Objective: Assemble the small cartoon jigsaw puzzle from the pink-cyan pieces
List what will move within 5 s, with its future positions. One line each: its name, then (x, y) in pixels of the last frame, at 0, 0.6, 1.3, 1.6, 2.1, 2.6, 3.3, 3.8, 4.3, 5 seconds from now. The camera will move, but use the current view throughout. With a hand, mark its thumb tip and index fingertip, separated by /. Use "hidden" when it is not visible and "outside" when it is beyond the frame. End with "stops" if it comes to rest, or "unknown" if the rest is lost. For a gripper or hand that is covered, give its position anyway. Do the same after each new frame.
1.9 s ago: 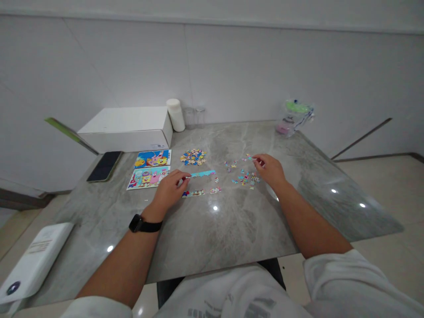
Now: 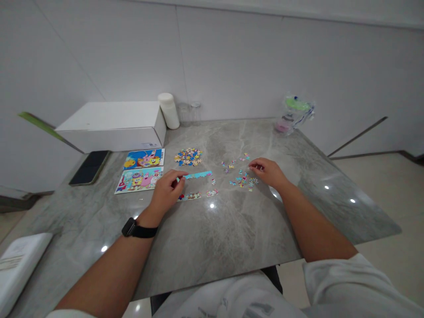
small pink-white jigsaw piece: (250, 167) (228, 168) (215, 181) stops
left hand: (183, 178)/(188, 176) (199, 191)/(204, 188) (214, 202)/(214, 198) (214, 202)/(215, 197) (215, 204)/(216, 197) stops
right hand: (252, 168)/(249, 168) (229, 169)/(227, 169) (216, 183)/(214, 184) (216, 184)/(215, 185) (216, 186)/(214, 186) (219, 182)/(215, 181) (216, 183)/(214, 183) (216, 185)/(214, 185) (216, 185)/(214, 185) (223, 175)/(215, 176)

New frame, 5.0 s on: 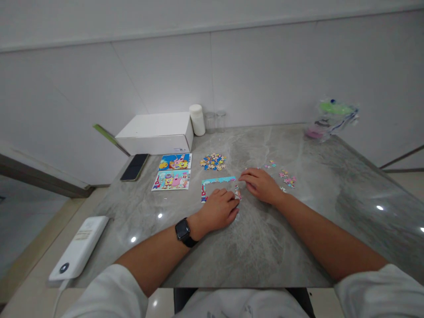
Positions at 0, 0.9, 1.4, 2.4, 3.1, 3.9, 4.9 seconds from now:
small pale multicolored jigsaw piece: hidden (276, 199) (276, 199) (276, 199) (275, 198) (278, 198) (268, 191)
left hand: (239, 211)/(239, 205) (245, 225)/(250, 222) (244, 224)/(248, 223) (243, 223)/(247, 222) (243, 221)/(247, 222) (225, 188)/(228, 192) (210, 172)/(214, 176)
right hand: (248, 182)/(239, 181) (300, 170)/(296, 166) (283, 186)/(279, 185) (285, 189)/(279, 189) (277, 200)/(274, 199) (281, 203)/(278, 200) (273, 197)/(268, 197)

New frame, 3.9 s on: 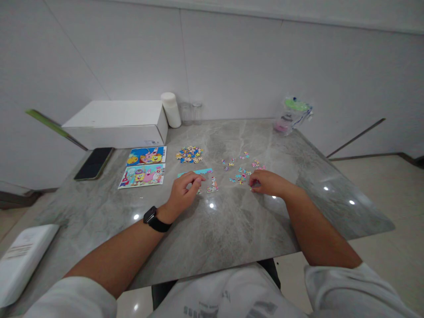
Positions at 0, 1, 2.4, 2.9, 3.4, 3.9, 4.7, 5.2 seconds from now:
small pale multicolored jigsaw piece: (251, 185) (241, 180) (201, 185) (202, 180) (208, 187) stops
left hand: (200, 179)/(203, 183) (182, 163)/(188, 168) (199, 199)/(199, 198) stops
right hand: (253, 190)/(251, 188) (246, 185)/(242, 186) (204, 189)/(199, 184) (207, 184)/(202, 181) (211, 192)/(209, 188) stops

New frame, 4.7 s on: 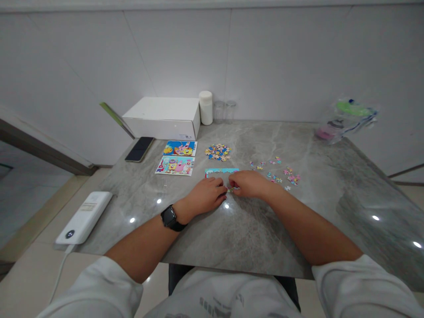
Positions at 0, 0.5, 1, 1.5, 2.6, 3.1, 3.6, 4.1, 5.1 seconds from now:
left hand: (226, 197)/(225, 194) (226, 197)/(226, 194) (226, 198)/(225, 195) (227, 199)/(229, 193) (228, 191)/(229, 193) stops
right hand: (234, 191)/(233, 187) (235, 191)/(233, 187) (233, 191)/(231, 187) (241, 181)/(238, 180) (286, 157)/(285, 157) (307, 156)/(306, 155) (302, 175)/(298, 171) (293, 178)/(291, 176) (295, 180)/(284, 175)

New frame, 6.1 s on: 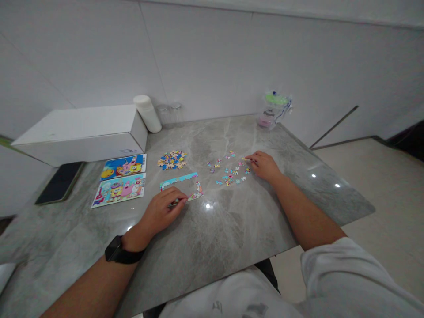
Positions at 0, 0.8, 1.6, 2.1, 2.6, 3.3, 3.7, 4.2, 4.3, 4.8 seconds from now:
left hand: (185, 200)/(186, 202) (185, 200)/(187, 202) (185, 200)/(187, 202) (185, 201)/(187, 202) (185, 201)/(187, 202) (186, 200)/(187, 202) (186, 200)/(187, 202) (186, 201)/(187, 202) (182, 197)/(184, 199) (141, 175)/(147, 175)
right hand: (251, 162)/(245, 159) (247, 165)/(243, 164) (254, 160)/(249, 158) (251, 160)/(248, 159) (245, 163)/(242, 162) (245, 168)/(238, 167) (238, 178)/(231, 177) (227, 188)/(228, 187) (226, 188)/(226, 185) (226, 186)/(230, 185)

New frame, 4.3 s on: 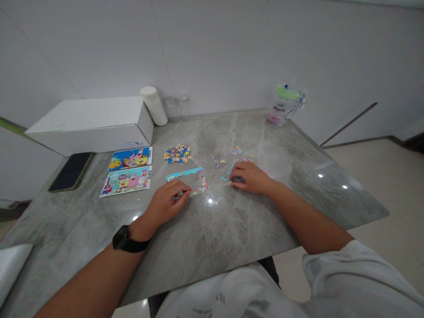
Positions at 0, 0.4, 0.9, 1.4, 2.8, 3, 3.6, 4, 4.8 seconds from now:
small pink jigsaw piece: hidden hidden (247, 165) (264, 164) (264, 169) (264, 169) (259, 166) (257, 166) (255, 162)
left hand: (188, 191)/(189, 193) (148, 167)/(154, 167) (155, 169)/(159, 168) (160, 172)/(162, 168) (168, 175)/(169, 172) (169, 176)/(169, 172) (170, 176)/(170, 173) (170, 177)/(170, 173) (170, 178)/(173, 174)
right hand: (231, 184)/(231, 181) (232, 182)/(235, 182) (249, 165)/(242, 164) (268, 160)/(259, 160) (269, 166)/(260, 163) (269, 163)/(262, 162) (260, 167)/(257, 167) (260, 169)/(255, 169) (255, 162)/(253, 161)

